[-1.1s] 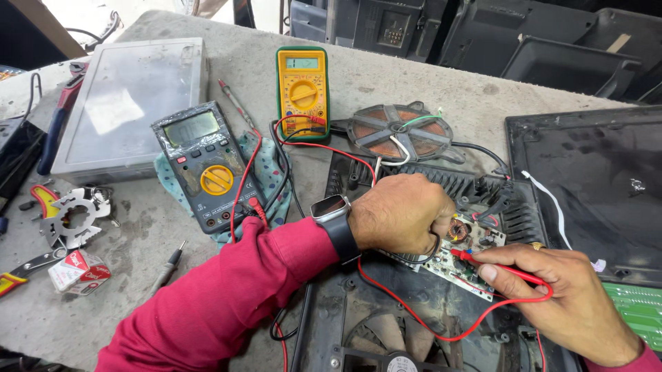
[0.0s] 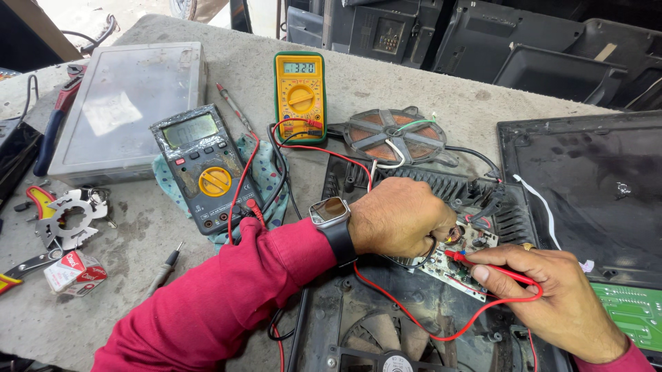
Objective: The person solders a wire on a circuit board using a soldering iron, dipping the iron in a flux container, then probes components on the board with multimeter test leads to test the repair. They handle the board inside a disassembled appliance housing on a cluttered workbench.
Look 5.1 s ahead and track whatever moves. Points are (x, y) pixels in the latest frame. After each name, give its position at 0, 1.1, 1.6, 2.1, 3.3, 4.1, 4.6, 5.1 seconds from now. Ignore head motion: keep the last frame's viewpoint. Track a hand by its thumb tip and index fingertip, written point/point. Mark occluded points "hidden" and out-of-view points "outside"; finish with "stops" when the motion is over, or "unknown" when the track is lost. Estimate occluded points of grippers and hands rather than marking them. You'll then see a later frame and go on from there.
red multimeter test probe: (490, 267) (494, 273) (485, 263) (487, 263) (496, 238) (496, 193) (498, 245) (487, 229)
black multimeter test probe: (432, 242) (434, 244) (418, 250) (384, 219) hidden hidden hidden hidden
left hand: (427, 241)/(443, 236) (421, 238)/(441, 239) (414, 237)/(429, 236) (384, 207)/(401, 187) (434, 271)/(456, 261) (471, 266)/(460, 243) (452, 283)/(446, 268) (459, 281)/(467, 265)
right hand: (479, 276)/(471, 257) (483, 279)/(480, 264) (478, 269)/(471, 255) (479, 272)/(472, 254) (476, 270)/(476, 249) (482, 230)/(487, 227) (469, 269)/(484, 261) (455, 255)/(473, 247)

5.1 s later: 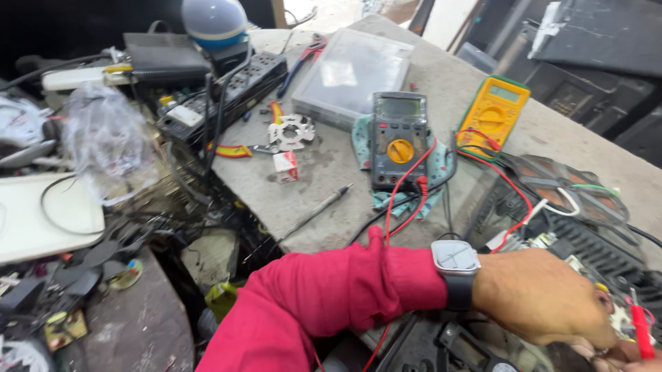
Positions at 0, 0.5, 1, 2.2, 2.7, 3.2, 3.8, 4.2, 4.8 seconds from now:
red multimeter test probe: (641, 333) (656, 320) outside outside (526, 269) (344, 309) hidden hidden hidden
black appliance housing with fan and circuit board: (522, 336) (522, 336) (522, 336) (522, 336) (522, 336) (522, 336) outside hidden hidden
left hand: (587, 360)/(604, 351) (588, 344)/(619, 353) (591, 351)/(591, 338) (254, 115)/(272, 129) (212, 120)/(210, 112) (307, 365)/(293, 337) outside outside outside
right hand: (585, 338)/(615, 340) (605, 354)/(643, 359) outside outside (497, 346)/(494, 259) outside outside outside outside

